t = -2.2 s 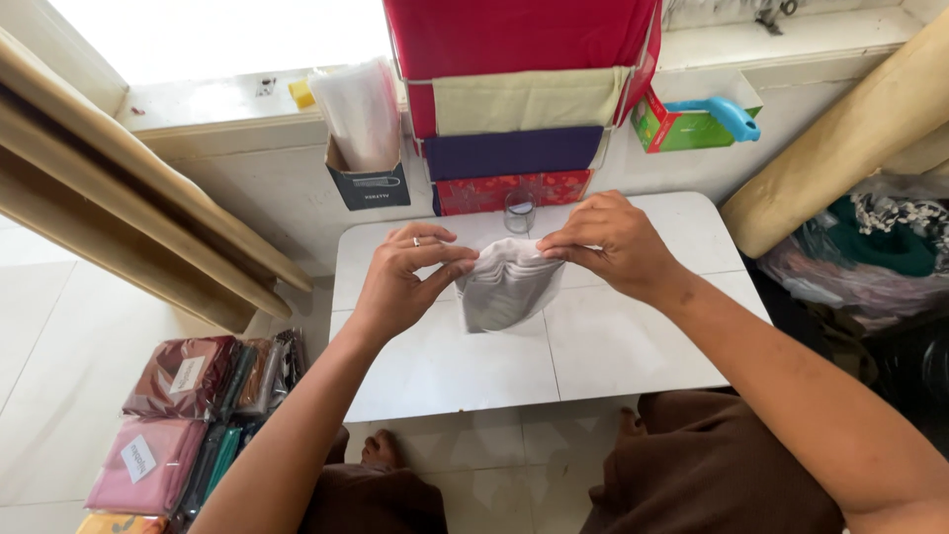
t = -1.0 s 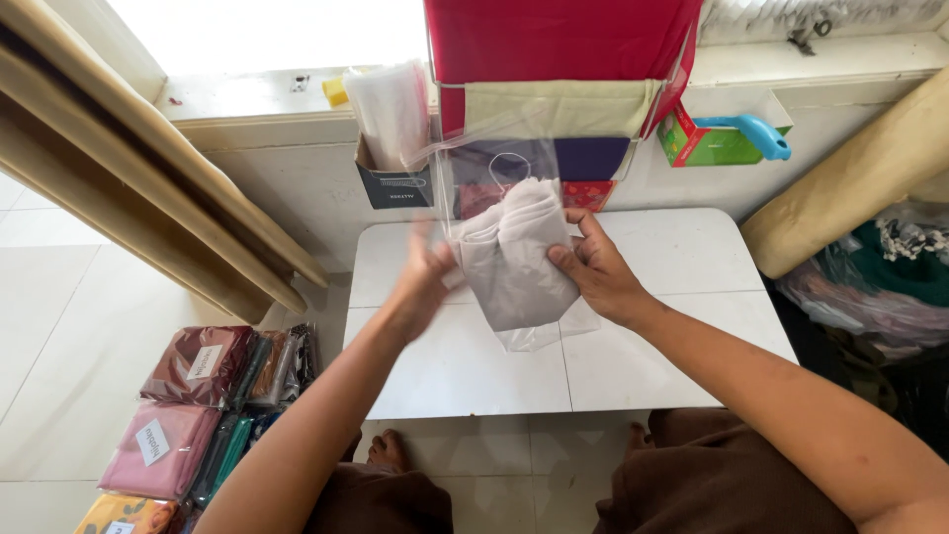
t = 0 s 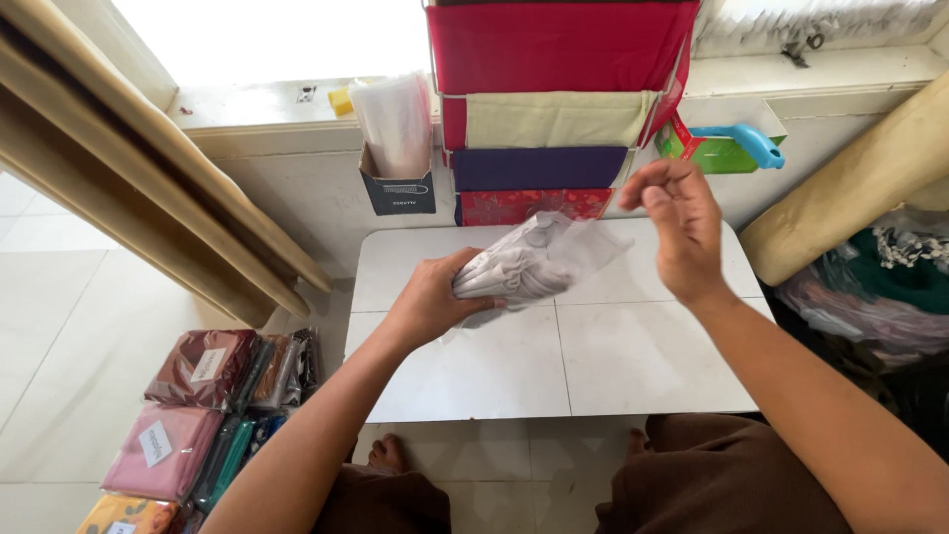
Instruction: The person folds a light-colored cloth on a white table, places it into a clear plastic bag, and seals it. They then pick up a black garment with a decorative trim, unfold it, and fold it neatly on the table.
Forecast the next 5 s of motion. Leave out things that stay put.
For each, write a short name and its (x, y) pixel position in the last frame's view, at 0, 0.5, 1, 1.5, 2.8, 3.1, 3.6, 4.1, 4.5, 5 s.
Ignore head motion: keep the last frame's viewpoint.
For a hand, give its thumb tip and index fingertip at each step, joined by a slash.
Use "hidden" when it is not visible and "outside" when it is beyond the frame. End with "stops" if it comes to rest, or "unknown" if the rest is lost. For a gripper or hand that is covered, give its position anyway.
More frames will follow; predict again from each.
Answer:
light grey folded cloth in clear plastic bag: (516, 270) (510, 282) (507, 314) (507, 330) (529, 275) (522, 268) (518, 277) (512, 280) (478, 234) (529, 241)
left hand: (500, 306)/(494, 259) (499, 319)/(491, 275) (515, 338)/(503, 294) (512, 341)/(502, 308) (491, 319)/(490, 280) (488, 295)/(488, 264) (486, 320)/(478, 268) (489, 287)/(485, 269) (455, 249)/(450, 235) (401, 240)/(438, 204)
right hand: (649, 188)/(641, 173) (576, 277)/(576, 270) (551, 307)/(544, 293) (541, 331)/(529, 301) (570, 246)/(571, 248) (558, 253)/(562, 246) (555, 266)/(569, 247) (556, 272)/(564, 253) (642, 199)/(622, 188) (558, 283)/(549, 239)

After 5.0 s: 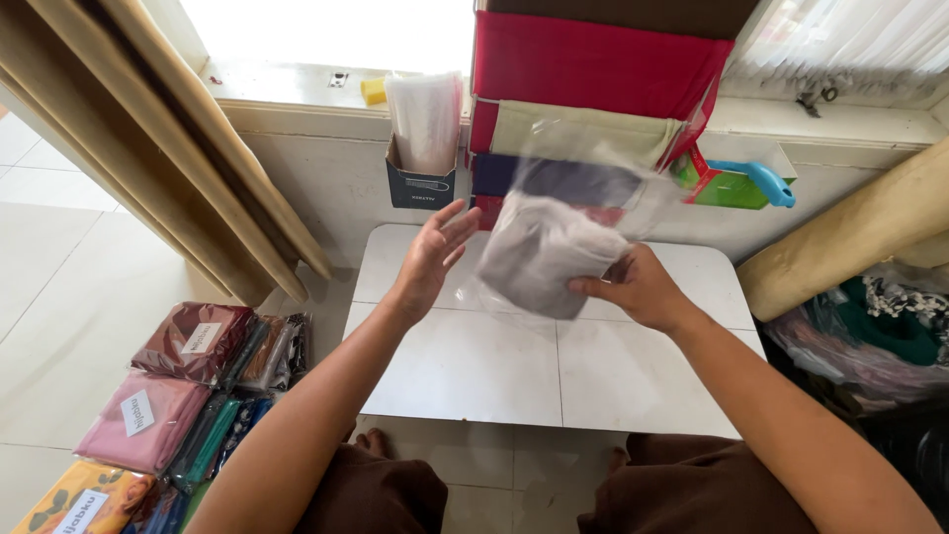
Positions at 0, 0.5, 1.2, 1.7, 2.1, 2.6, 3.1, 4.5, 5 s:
light grey folded cloth in clear plastic bag: (549, 249) (535, 291) (532, 291) (511, 287) (518, 311) (453, 380) (461, 353) stops
white hijabku paper label: hidden hidden hidden hidden hidden hidden hidden (566, 360) (528, 334)
left hand: (430, 231)/(463, 202) (523, 285)/(524, 247) (507, 240)/(508, 238) (477, 225)/(483, 222) (514, 294)/(497, 229) (480, 347)/(472, 312) (492, 374)/(466, 312) (459, 325)/(448, 311) (452, 324)/(439, 309)
right hand: (573, 293)/(569, 250) (568, 275)/(557, 255) (567, 304)/(590, 201) (532, 337)/(526, 318) (548, 300)/(541, 280) (595, 377)/(593, 345) (570, 242)/(563, 238) (557, 352)/(561, 350) (531, 303)/(527, 323)

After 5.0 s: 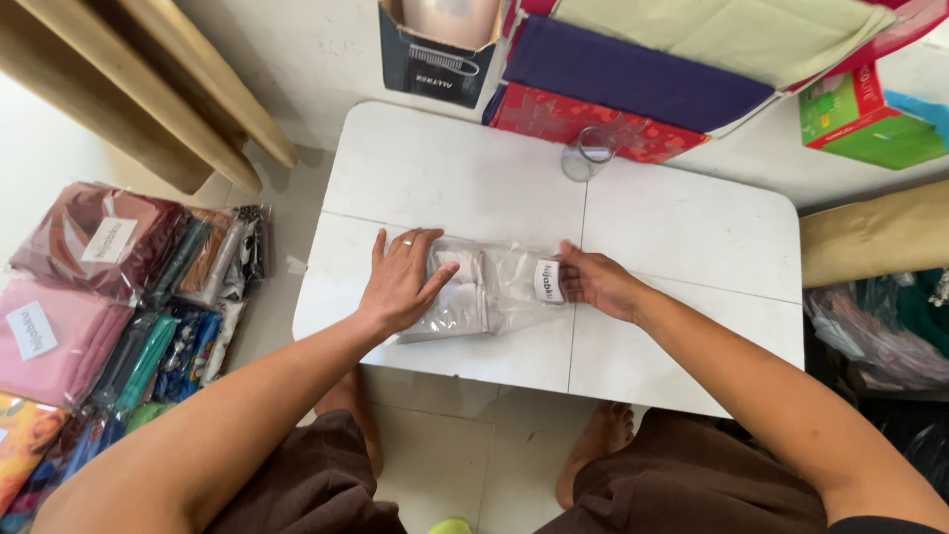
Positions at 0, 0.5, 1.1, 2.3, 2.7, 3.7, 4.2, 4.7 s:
white hijabku paper label: (549, 280) (531, 284) (508, 295) (496, 276) (491, 284) (471, 291) (469, 292) (459, 290)
left hand: (456, 263)/(440, 235) (455, 263)/(437, 230) (473, 331)/(465, 263) (493, 326)/(475, 246) (496, 329)/(475, 245) (492, 329)/(474, 245) (493, 327)/(474, 244) (489, 324)/(462, 239)
right hand: (560, 243)/(548, 266) (544, 288)/(537, 265) (511, 294)/(506, 278) (507, 286)/(503, 264) (493, 289)/(490, 272) (482, 292)/(482, 276) (480, 286)/(470, 265) (548, 308)/(533, 269)

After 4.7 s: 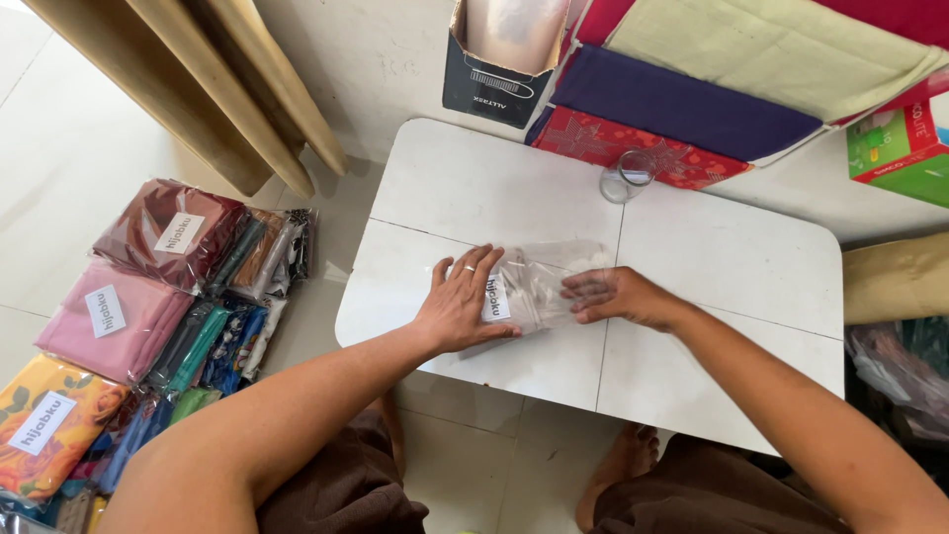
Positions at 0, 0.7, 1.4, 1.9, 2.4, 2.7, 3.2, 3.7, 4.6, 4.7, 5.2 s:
light grey folded cloth in clear plastic bag: (498, 301) (508, 311) (533, 278) (550, 255) (550, 242) (544, 270) (542, 292) (530, 276) (529, 271) (529, 270) (536, 267)
white hijabku paper label: (494, 300) (502, 313) (529, 299) (546, 281) hidden hidden hidden (531, 269) stops
left hand: (521, 334)/(500, 251) (511, 266)/(469, 260) (510, 236)/(499, 213) (514, 223)/(515, 219) (504, 210)/(500, 211) (502, 230)/(497, 231) (496, 270)/(518, 268) (510, 281)/(483, 247) (540, 321)/(540, 241) (539, 320)/(540, 240) (549, 301)/(523, 222)
right hand: (580, 324)/(565, 285) (629, 242)/(608, 271) (583, 255)/(581, 246) (602, 260)/(606, 247) (606, 254)/(609, 241) (600, 265)/(597, 253) (597, 282)/(579, 270) (567, 281)/(588, 248) (522, 274)/(541, 231) (521, 273)/(541, 231) (532, 257)/(570, 213)

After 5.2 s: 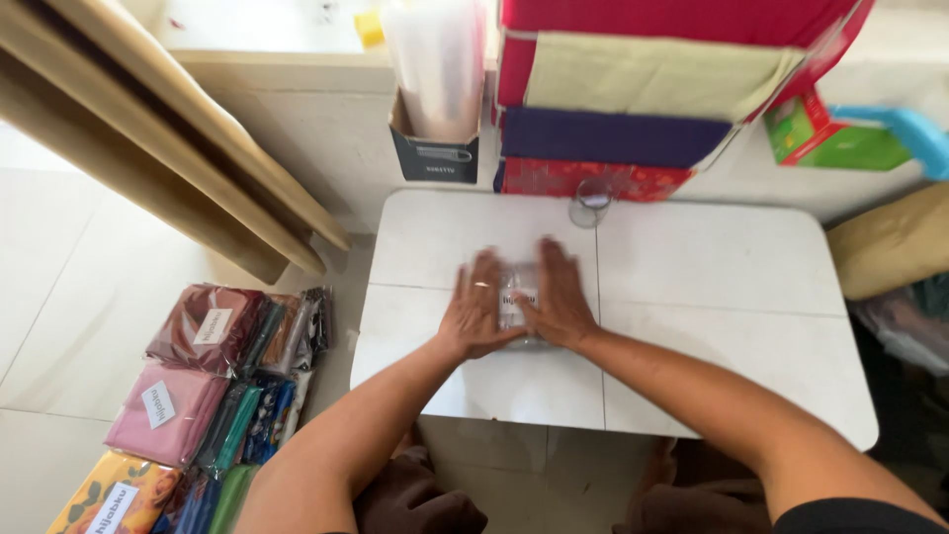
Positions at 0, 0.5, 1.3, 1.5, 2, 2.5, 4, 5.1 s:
light grey folded cloth in clear plastic bag: (519, 301) (506, 243) (382, 500) outside outside outside hidden hidden
white hijabku paper label: (515, 300) (506, 254) (381, 521) outside outside outside hidden hidden
black garment with silver trim: hidden hidden hidden hidden hidden hidden (903, 400) (531, 298)
left hand: (534, 330)/(498, 263) (468, 236)/(413, 183) outside outside outside outside (607, 390)/(601, 347) (486, 303)/(503, 290)
right hand: (510, 293)/(538, 247) (519, 248)/(556, 190) (409, 524)/(420, 408) (416, 448)/(405, 356) (529, 354)/(514, 325) (605, 354)/(584, 306) outside (615, 267)/(703, 118)

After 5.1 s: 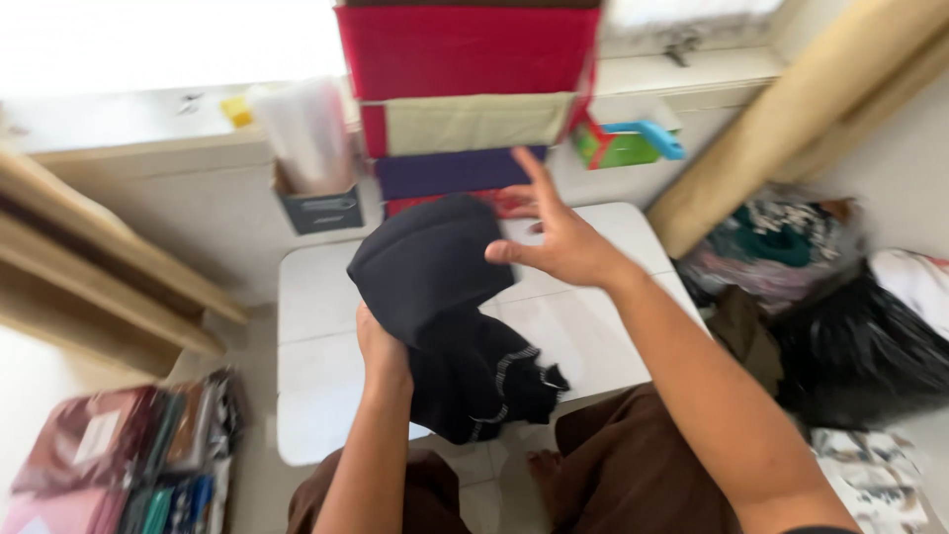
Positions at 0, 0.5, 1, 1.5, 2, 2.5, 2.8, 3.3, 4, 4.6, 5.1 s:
black garment with silver trim: (442, 309) (380, 301) (428, 331) (430, 325) (419, 333) (422, 329) (430, 325) (428, 321) (427, 318) (403, 331) (434, 329)
left hand: (405, 321)/(418, 307) (302, 282)/(283, 268) (454, 293)/(453, 305) (429, 277)/(422, 294) (369, 270)/(376, 283) (320, 270)/(327, 294) (301, 274)/(315, 301) (245, 293)/(267, 312) (242, 277)/(265, 295) (508, 297)/(501, 270) (480, 284)/(472, 282)
right hand: (489, 255)/(521, 152) (408, 330)/(408, 333) (464, 284)/(460, 257) (466, 288)/(456, 242) (447, 336)/(445, 325) (478, 324)/(472, 303) (501, 293)/(484, 289) (516, 259)/(499, 262) (525, 254)/(509, 254) unknown

